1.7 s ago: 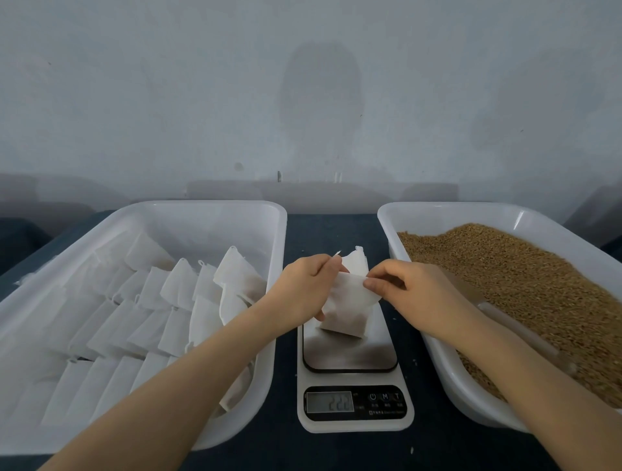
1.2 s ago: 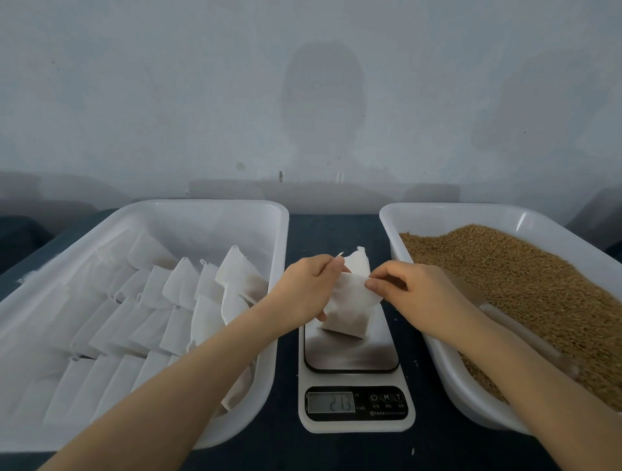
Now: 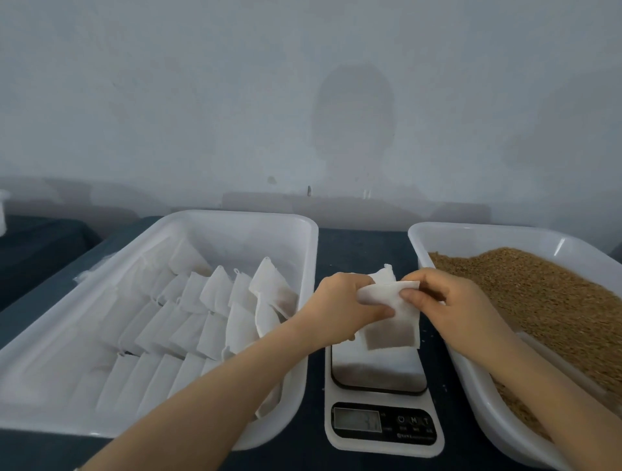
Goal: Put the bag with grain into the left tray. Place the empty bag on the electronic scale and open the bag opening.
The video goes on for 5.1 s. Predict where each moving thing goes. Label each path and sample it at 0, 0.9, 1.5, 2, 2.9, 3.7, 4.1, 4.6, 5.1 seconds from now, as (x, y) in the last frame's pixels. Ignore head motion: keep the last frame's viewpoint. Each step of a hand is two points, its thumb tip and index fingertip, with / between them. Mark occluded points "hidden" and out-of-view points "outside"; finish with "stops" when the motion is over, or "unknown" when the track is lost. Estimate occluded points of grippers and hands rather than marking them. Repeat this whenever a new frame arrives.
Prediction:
white filter bag: (391, 316) (203, 257) stops
white filter bag: hidden (371, 285) (371, 285) (386, 286) (395, 297) (397, 298) (378, 294) (375, 279) (390, 274)
left hand: (393, 308)/(379, 309) (194, 265)/(189, 262) (375, 255)/(361, 259) (362, 282)/(360, 288) (381, 287)/(389, 293) (383, 292)/(386, 301) (389, 295)/(389, 301) (376, 291)/(375, 298) (371, 268)/(358, 243)
right hand: (403, 288)/(397, 289) (428, 267)/(417, 263) (443, 265)/(429, 260) (440, 263)/(428, 256) (406, 268)/(396, 274) (410, 270)/(412, 269) (385, 288)/(375, 292) (400, 285)/(389, 283) (404, 277)/(393, 277)

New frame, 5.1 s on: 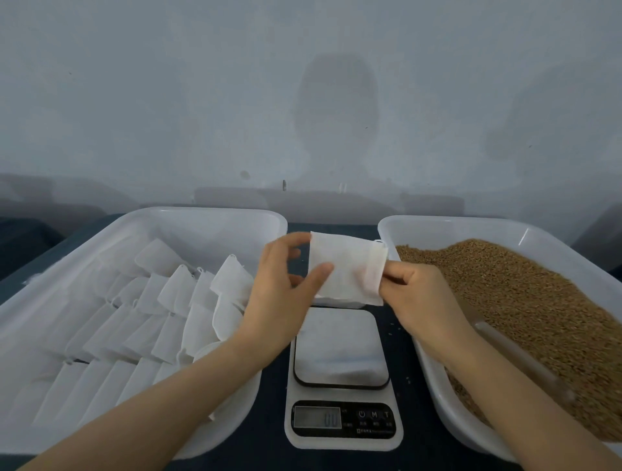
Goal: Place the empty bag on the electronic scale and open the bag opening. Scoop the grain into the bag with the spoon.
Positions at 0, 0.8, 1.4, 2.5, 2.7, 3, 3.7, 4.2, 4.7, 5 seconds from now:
white filter bag: (346, 269) (349, 300) (342, 306) (340, 315) (339, 315) (341, 314) (335, 319) (328, 330) (337, 321) (338, 312)
clear plastic scoop: (482, 328) (482, 328) (482, 328) (457, 316) (456, 311) (467, 295) (427, 307) (416, 312) (427, 304) (428, 292)
left hand: (329, 263)/(316, 238) (370, 331)/(360, 262) (365, 331)/(358, 283) (366, 334)/(358, 286) (366, 333)/(357, 285) (367, 333)/(360, 286) (365, 328)/(358, 284) (363, 336)/(363, 300) (368, 335)/(370, 297) (369, 317)/(369, 302)
right hand: (364, 272)/(353, 272) (351, 299)/(350, 310) (460, 294)/(468, 297) (442, 312)/(455, 320) (441, 306)/(449, 317) (462, 314)/(474, 308) (469, 322)/(444, 297) (463, 319)/(434, 300) (455, 306)/(431, 289) (454, 295)/(428, 278)

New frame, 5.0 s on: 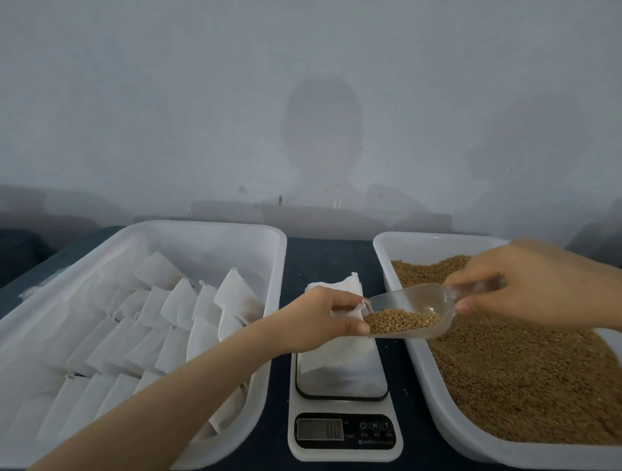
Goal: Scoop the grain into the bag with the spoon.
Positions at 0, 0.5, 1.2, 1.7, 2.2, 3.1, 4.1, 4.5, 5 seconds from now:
white filter bag: (340, 325) (347, 331) (342, 338) (342, 338) (343, 337) (343, 337) (340, 347) stops
clear plastic scoop: (431, 307) (424, 296) (390, 286) (471, 272) (463, 321) (482, 323) (419, 298) (402, 289) (399, 282)
left hand: (370, 330)/(369, 316) (385, 338)/(377, 306) (375, 338)/(357, 306) (372, 335)/(356, 306) (372, 335)/(356, 305) (373, 336)/(358, 306) (375, 337)/(360, 310) (373, 336)/(357, 308) (372, 330)/(352, 305)
right hand: (451, 309)/(427, 294) (437, 291)/(425, 285) (397, 255)/(420, 258) (479, 287)/(489, 273) (480, 327)/(475, 317) (494, 335)/(496, 330) (438, 291)/(424, 275) (410, 263)/(397, 253) (410, 263)/(412, 256)

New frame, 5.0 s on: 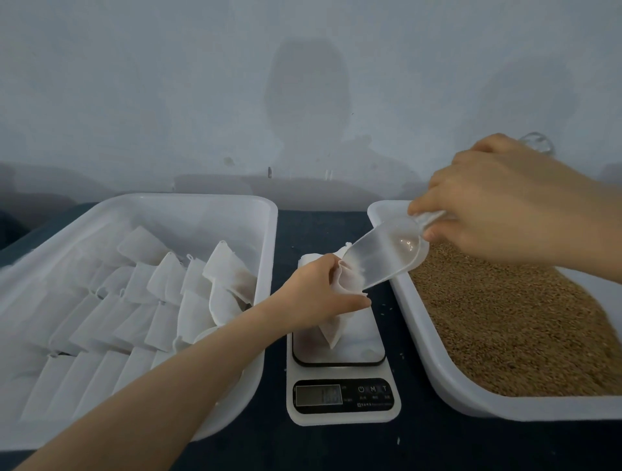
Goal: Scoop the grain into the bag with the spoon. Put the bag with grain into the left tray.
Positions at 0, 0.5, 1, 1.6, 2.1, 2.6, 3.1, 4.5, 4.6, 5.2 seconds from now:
white filter bag: (337, 313) (340, 303) (339, 302) (338, 303) (338, 289) (337, 300) (339, 301) (344, 301) (343, 302) (176, 205)
clear plastic scoop: (398, 246) (437, 267) (433, 292) (432, 270) stops
left hand: (369, 296)/(348, 273) (370, 298)/(345, 276) (371, 297)/(348, 275) (360, 308)/(347, 270) (332, 281)/(319, 275) (333, 295)/(324, 280) (335, 294)/(325, 278) (346, 295)/(337, 270) (351, 298)/(347, 275) (170, 204)/(171, 216)
right hand: (411, 224)/(412, 218) (444, 276)/(458, 282) (417, 251)/(422, 237) (344, 281)/(349, 293) (357, 271)/(348, 258) (347, 284)/(343, 262) (348, 281)/(345, 261) (350, 289)/(348, 290) (350, 289)/(345, 289) (362, 261)/(354, 250)

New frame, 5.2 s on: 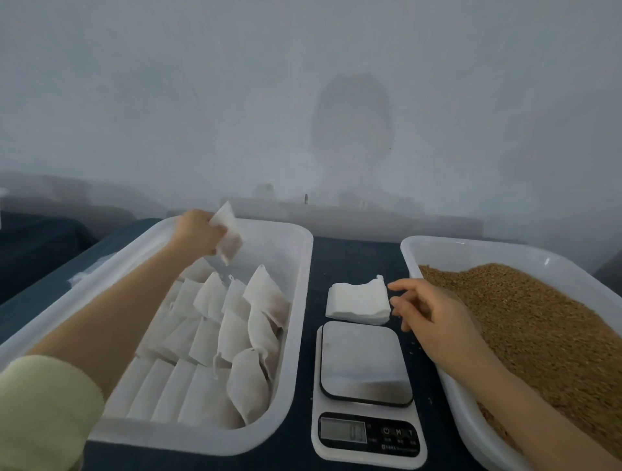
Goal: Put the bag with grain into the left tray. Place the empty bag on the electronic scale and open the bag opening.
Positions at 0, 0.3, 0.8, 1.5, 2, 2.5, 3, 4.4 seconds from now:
white filter bag: (226, 233) (206, 261) (211, 265) (205, 268) stops
white filter bag: (358, 296) (358, 296) (358, 296) (358, 296) (366, 297) (334, 250) (383, 304) (368, 304)
left hand: (218, 229)/(219, 240) (201, 266)/(196, 274) (204, 255)/(194, 249) (355, 307)/(353, 301) (362, 296)/(354, 289) (329, 236)/(334, 247) (386, 284)/(393, 295) (377, 310)/(380, 318)
right hand: (393, 299)/(386, 287) (391, 300)/(385, 288) (399, 294)/(388, 285) (414, 289)/(399, 284) (414, 293)/(399, 289) (413, 292)/(399, 288) (408, 274)/(405, 276) (375, 304)/(373, 306)

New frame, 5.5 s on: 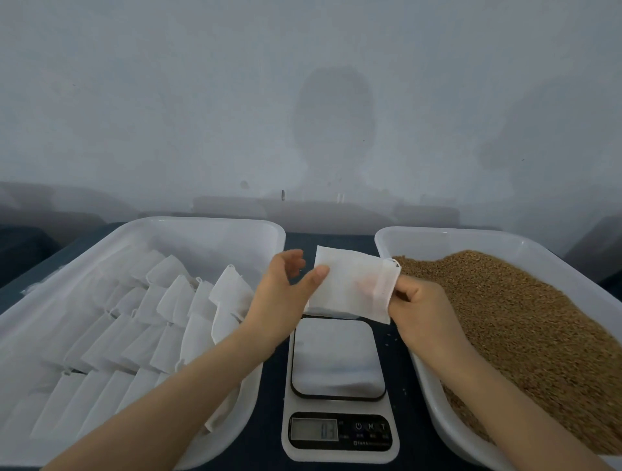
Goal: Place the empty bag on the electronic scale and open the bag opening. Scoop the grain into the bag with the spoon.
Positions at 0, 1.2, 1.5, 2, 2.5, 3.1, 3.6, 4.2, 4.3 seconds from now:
white filter bag: (353, 284) (343, 301) (343, 315) (345, 321) (343, 322) (345, 320) (337, 318) (334, 327) (333, 329)
clear plastic scoop: hidden hidden (440, 320) (489, 296) (444, 312) (438, 290) (429, 276) (426, 312) (428, 317)
left hand: (326, 266)/(321, 261) (364, 320)/(353, 272) (369, 328)/(362, 285) (369, 330)/(363, 286) (369, 333)/(363, 289) (368, 335)/(362, 291) (364, 326)/(358, 291) (366, 338)/(362, 301) (365, 339)/(360, 298)
right hand: (369, 285)/(358, 285) (398, 274)/(394, 284) (435, 326)/(460, 341) (486, 318)/(511, 309) (428, 320)/(441, 326) (437, 295)/(446, 316) (436, 307)/(446, 297) (453, 339)/(444, 318) (455, 342)/(444, 320)

